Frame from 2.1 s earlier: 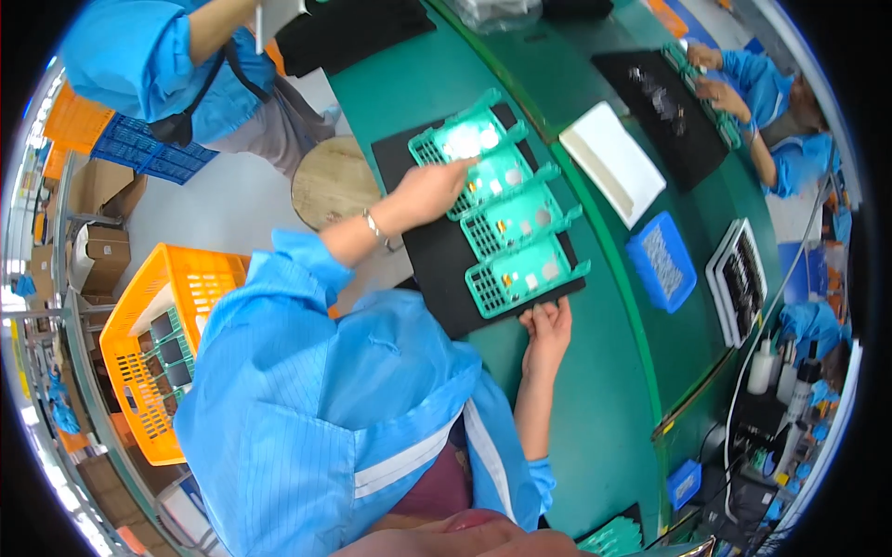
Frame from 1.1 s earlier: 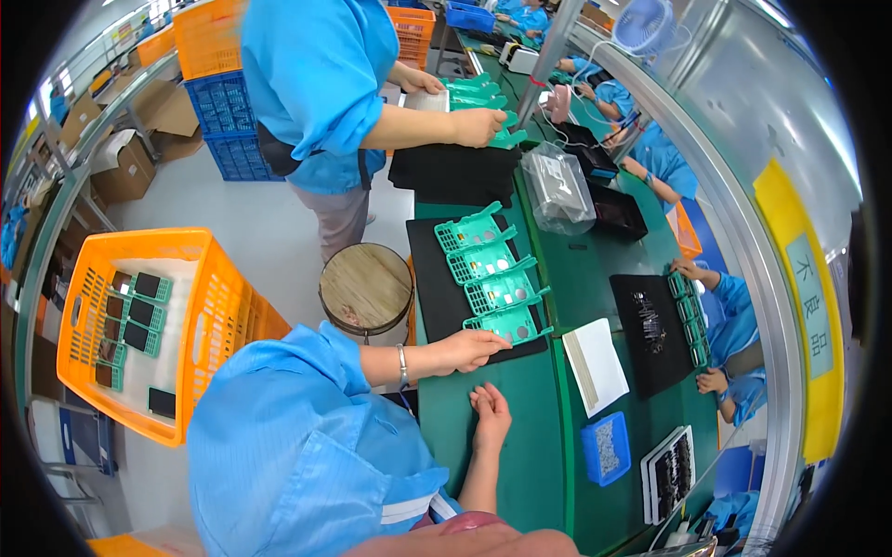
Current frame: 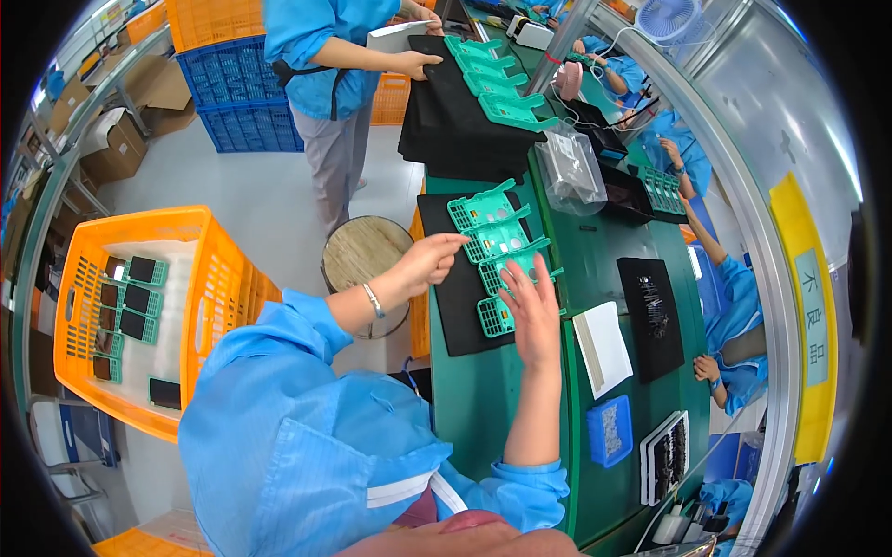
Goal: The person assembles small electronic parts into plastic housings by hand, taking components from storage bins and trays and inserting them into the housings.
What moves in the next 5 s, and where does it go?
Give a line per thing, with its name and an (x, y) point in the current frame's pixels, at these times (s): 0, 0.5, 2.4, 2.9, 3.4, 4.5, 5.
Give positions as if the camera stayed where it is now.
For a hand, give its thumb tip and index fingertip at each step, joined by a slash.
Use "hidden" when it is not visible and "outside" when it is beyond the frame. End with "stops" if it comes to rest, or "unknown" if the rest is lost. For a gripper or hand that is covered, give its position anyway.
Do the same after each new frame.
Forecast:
black foam tray with four green housings: (481, 89) (516, 160) (511, 399) stops
left hand: (456, 245)/(467, 241) (423, 209)/(435, 201) (541, 357)/(545, 380) (536, 379)/(539, 399) (522, 344)/(525, 348) (531, 361)/(535, 370) (539, 354)/(544, 371)
right hand: (525, 278)/(537, 258) (559, 244)/(546, 227) (533, 391)/(537, 389) (529, 401)/(532, 399) (543, 440)/(537, 443) (527, 446)/(539, 436) (531, 409)/(537, 406)

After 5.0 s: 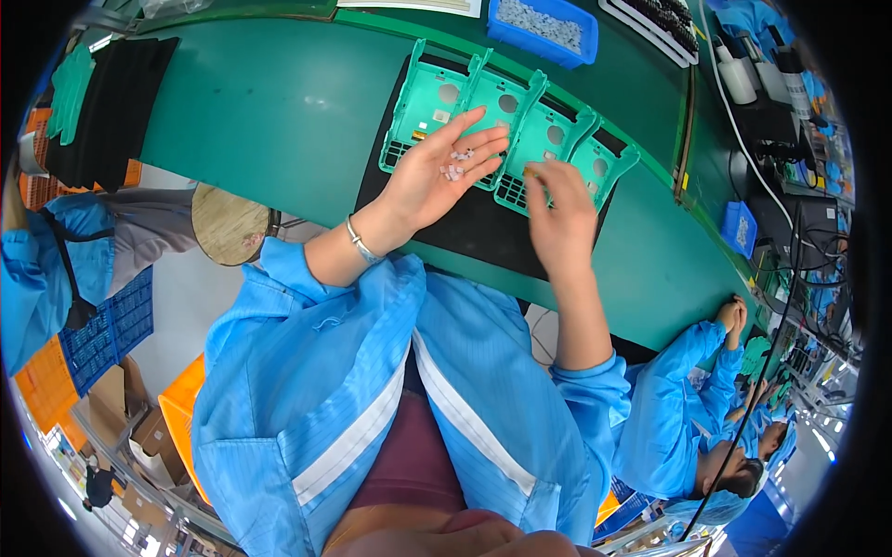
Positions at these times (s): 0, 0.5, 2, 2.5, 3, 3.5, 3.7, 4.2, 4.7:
handful of small translucent parts: (457, 164) (472, 183) (439, 176) (441, 174) (448, 181) (402, 176) (397, 175) (387, 172) (392, 168)
left hand: (456, 118)/(486, 114) (477, 138)/(505, 130) (450, 143)/(470, 136) (448, 136)/(472, 128) (455, 143)/(479, 135) (407, 138)/(428, 130) (401, 139)/(423, 128) (389, 134)/(411, 121) (386, 128)/(413, 112)
right hand: (534, 181)/(536, 170) (496, 176)/(500, 175) (535, 163)/(532, 146) (520, 168)/(514, 147) (471, 164)/(473, 160) (485, 115)/(486, 121) (487, 117)/(488, 122) (483, 140)/(479, 118) (482, 135)/(475, 115)

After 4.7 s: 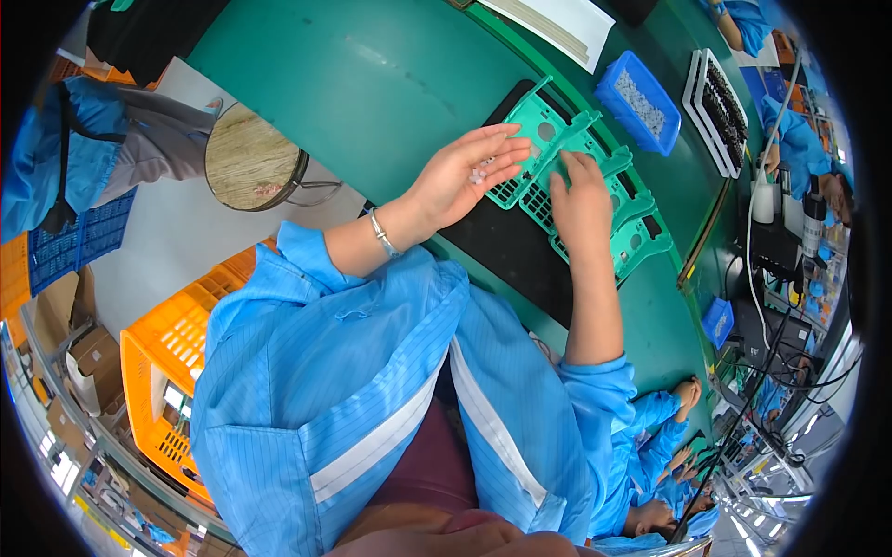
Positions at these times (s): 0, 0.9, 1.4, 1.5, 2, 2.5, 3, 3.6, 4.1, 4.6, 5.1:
handful of small translucent parts: (479, 173) (457, 168) hidden hidden hidden hidden hidden hidden hidden hidden hidden
left hand: (495, 136)/(515, 130) (470, 126)/(490, 114) (473, 135)/(490, 138) (477, 141)/(493, 144) (494, 165)/(503, 153) (492, 170)/(501, 159) (477, 167)/(501, 135) (491, 155)/(502, 130) (544, 186)/(560, 162) (530, 177)/(545, 155) (559, 226)/(577, 200)
right hand: (562, 175)/(561, 155) (513, 152)/(511, 154) (517, 128)/(518, 134) (518, 127)/(520, 133) (518, 130)/(518, 134) (515, 130)/(519, 135) (536, 141)/(535, 133) (623, 255)/(623, 244) (631, 283)/(632, 275) stops

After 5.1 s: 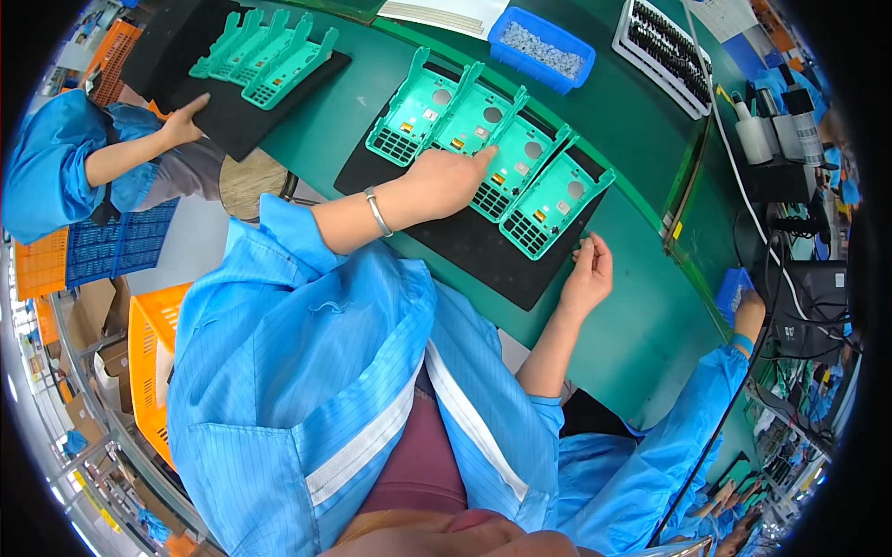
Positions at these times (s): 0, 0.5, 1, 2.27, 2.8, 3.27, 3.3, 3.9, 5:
black foam tray with four green housings: (258, 77) (258, 77) (258, 77) (258, 77) (258, 77) (258, 77) (258, 77) (255, 87) (479, 177)
black foam tray with four green housings: (477, 178) (477, 178) (477, 178) (542, 232) (636, 285) (702, 360) stops
left hand: (467, 180)/(486, 152) (481, 191)/(498, 164) (516, 211)/(533, 186) (412, 146)/(422, 144) (560, 177)/(573, 181) (422, 133)/(443, 133) (409, 127)/(431, 126) (272, 126)/(287, 115) (432, 101)/(470, 109)
right hand: (587, 242)/(589, 235) (583, 241)/(586, 233) (577, 242)/(579, 236) (608, 297)/(612, 292) (625, 374)/(632, 371) (561, 254)/(567, 239) (530, 234)/(534, 217) (317, 81)/(340, 81) (511, 192)/(515, 183)

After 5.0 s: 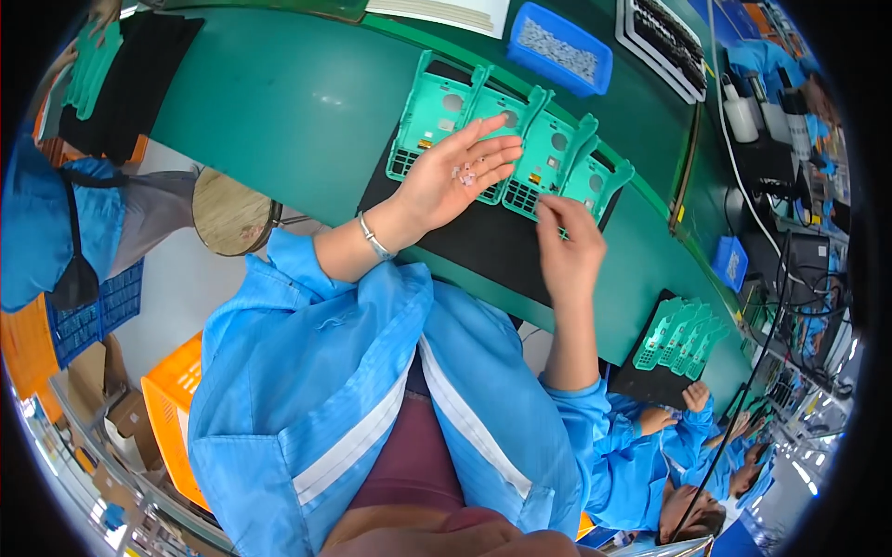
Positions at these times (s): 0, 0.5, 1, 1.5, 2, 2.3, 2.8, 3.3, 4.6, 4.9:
black foam tray with four green housings: (495, 181) (495, 181) (495, 181) (495, 181) (495, 181) (495, 181) (495, 181) (495, 181) (641, 239) (662, 255)
handful of small translucent parts: (467, 173) (492, 192) (478, 188) (455, 177) (448, 170) (416, 166) (376, 163) (388, 179) hidden hidden
left hand: (471, 121)/(502, 122) (512, 147)/(536, 142) (504, 156)/(521, 151) (479, 147)/(494, 139) (470, 138)/(486, 131) (435, 132)/(451, 122) (386, 125)/(405, 112) (397, 137)/(425, 137) (551, 137)/(570, 139) (540, 149)/(555, 153)
right hand: (549, 210)/(552, 200) (517, 184)/(520, 179) (582, 198)/(577, 202) (609, 194)/(603, 197) (555, 171)/(549, 177) (542, 150)/(536, 153) (480, 135)/(478, 141) (417, 159)/(417, 152) (652, 325)/(657, 309) (651, 337)/(655, 331)

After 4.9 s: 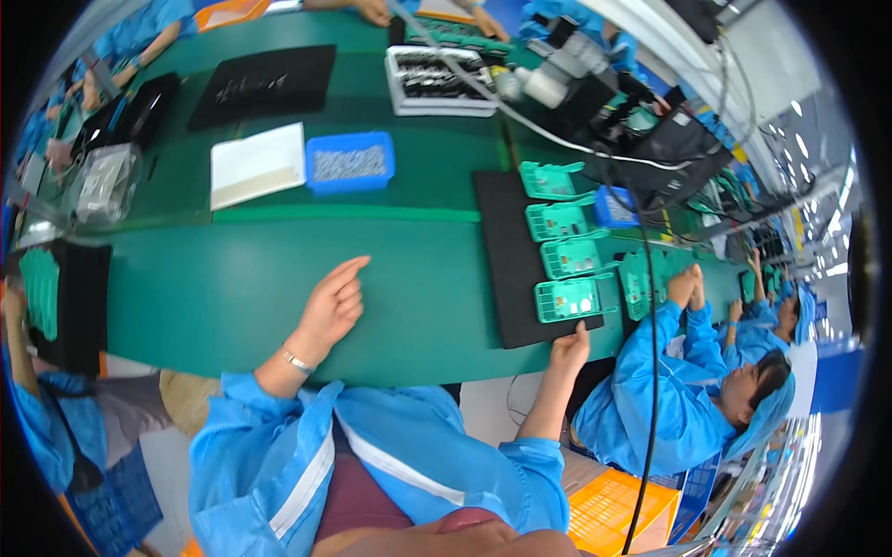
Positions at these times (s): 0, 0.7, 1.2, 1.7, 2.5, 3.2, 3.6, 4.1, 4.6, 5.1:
handful of small translucent parts: hidden (327, 293) (304, 301) (302, 309) (313, 309) (318, 313) hidden hidden hidden hidden
left hand: (350, 268)/(366, 261) (326, 261)/(341, 254) (303, 266)/(320, 257) (307, 281)/(321, 267) (314, 280)/(331, 272) (325, 284)/(338, 283) (329, 294)/(339, 287) (324, 302)/(334, 296) (329, 304)/(337, 298) (308, 321)/(319, 315)
right hand: (583, 322)/(584, 315) (340, 323)/(334, 307) (357, 291)/(350, 279) (488, 264)/(493, 249) (377, 290)/(371, 279) (380, 293)/(372, 281) (388, 296)/(382, 286) (391, 294)/(385, 284) (392, 296)/(386, 285) (361, 294)/(354, 282)

